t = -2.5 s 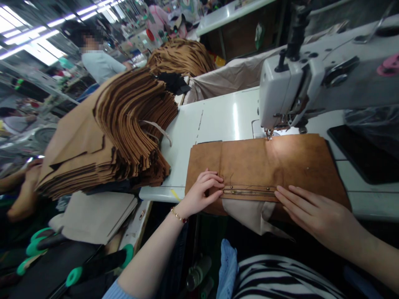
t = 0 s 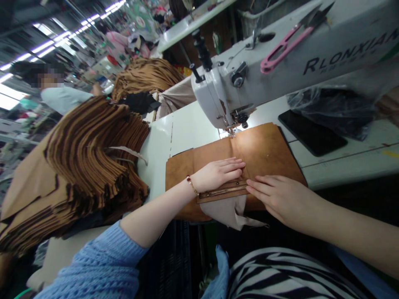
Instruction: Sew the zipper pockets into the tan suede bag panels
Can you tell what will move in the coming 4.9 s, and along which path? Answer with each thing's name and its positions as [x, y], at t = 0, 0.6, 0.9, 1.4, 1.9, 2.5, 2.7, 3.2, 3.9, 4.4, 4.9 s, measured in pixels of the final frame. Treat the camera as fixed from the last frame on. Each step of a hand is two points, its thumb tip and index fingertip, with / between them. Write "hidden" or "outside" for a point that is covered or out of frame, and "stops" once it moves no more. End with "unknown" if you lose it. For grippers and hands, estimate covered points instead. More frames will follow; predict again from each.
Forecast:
tan suede bag panel with zipper pocket: [233, 170] [219, 174] [216, 177] [213, 176] [213, 177] [216, 176] stops
black smartphone: [311, 133] [311, 133] [301, 129] [300, 127] [300, 129] [305, 135] stops
left hand: [236, 177]/[245, 176] [245, 188]/[253, 173] [242, 188]/[252, 172] stops
right hand: [261, 201]/[246, 189] [269, 182]/[254, 176] [301, 129]/[315, 115] [295, 136]/[315, 114] [293, 136]/[317, 114] [313, 140]/[340, 155] [313, 143]/[346, 162] [310, 147]/[349, 162] [296, 117]/[284, 106] [320, 119]/[309, 112] [299, 119]/[289, 112]

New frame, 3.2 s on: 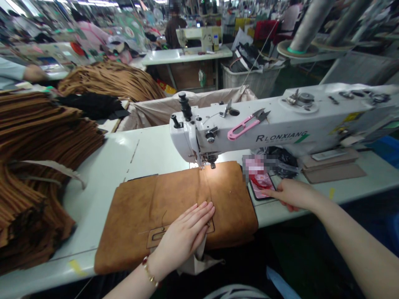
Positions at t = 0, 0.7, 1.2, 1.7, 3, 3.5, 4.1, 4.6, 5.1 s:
right hand: [262, 190]/[286, 205] [254, 163]/[246, 152] [269, 169]/[262, 161] [256, 165]/[249, 157] [271, 177]/[268, 171] [276, 181]/[271, 175] [276, 180]/[271, 174] [270, 175]/[265, 168] [271, 175]/[267, 167]

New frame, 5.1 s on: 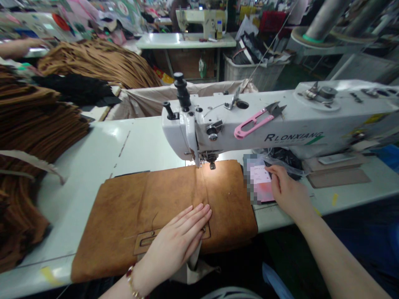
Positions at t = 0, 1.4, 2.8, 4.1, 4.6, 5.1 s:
tan suede bag panel with zipper pocket: [170, 214] [171, 214] [172, 216] hidden [180, 215] [187, 209]
black smartphone: [261, 180] [261, 180] [261, 180] [252, 175] [263, 183] [263, 183]
right hand: [274, 178]/[269, 169] [280, 188]/[276, 179] [270, 188]/[276, 180] [253, 178]/[260, 171] [225, 236]/[213, 229] [225, 246]/[207, 235]

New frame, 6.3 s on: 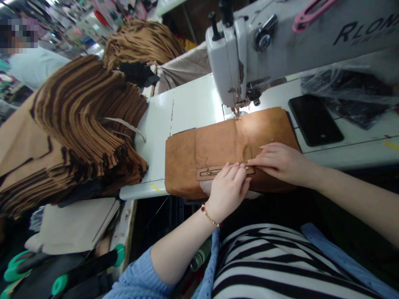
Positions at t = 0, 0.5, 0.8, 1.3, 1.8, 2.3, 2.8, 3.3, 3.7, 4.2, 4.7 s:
left hand: [250, 180]/[248, 174] [246, 171]/[247, 169] [246, 171]/[247, 169] [248, 174]/[251, 169] [245, 190]/[252, 175] [236, 182]/[243, 175] [207, 162]/[202, 142] [199, 170]/[196, 140] [203, 167]/[201, 165] [207, 168]/[213, 169] [241, 142]/[248, 143]
right hand: [259, 166]/[249, 164] [255, 166]/[247, 165] [254, 166]/[248, 166] [257, 169]/[249, 168] [266, 176]/[249, 170] [267, 178]/[248, 173] [269, 177]/[249, 175] [269, 176]/[249, 175] [268, 177]/[248, 174] stops

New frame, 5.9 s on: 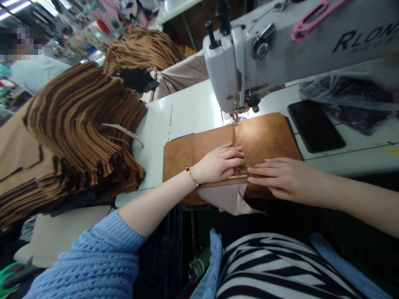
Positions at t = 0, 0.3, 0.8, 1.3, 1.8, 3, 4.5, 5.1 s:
left hand: [236, 168]/[245, 165] [237, 168]/[246, 165] [237, 169]/[245, 165] [248, 165]/[245, 162] [244, 162]/[248, 144] [239, 169]/[249, 163] [233, 172]/[245, 166] [234, 173]/[245, 165]

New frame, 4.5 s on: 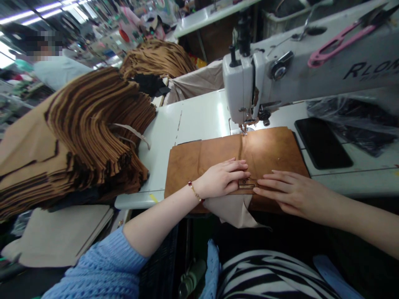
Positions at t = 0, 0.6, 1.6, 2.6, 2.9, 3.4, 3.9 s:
tan suede bag panel with zipper pocket: [236, 166] [233, 167] [229, 160] [227, 141] stops
left hand: [239, 182]/[250, 176] [239, 183]/[251, 176] [236, 167]/[246, 159] [232, 141]/[242, 136] [231, 138]/[241, 134] [231, 150]/[243, 143] [230, 148]/[243, 142]
right hand: [278, 199]/[256, 192] [278, 196]/[255, 193] [270, 176]/[248, 172] [260, 147]/[242, 144] [258, 144]/[241, 141] [259, 149]/[244, 144] [258, 149]/[243, 143]

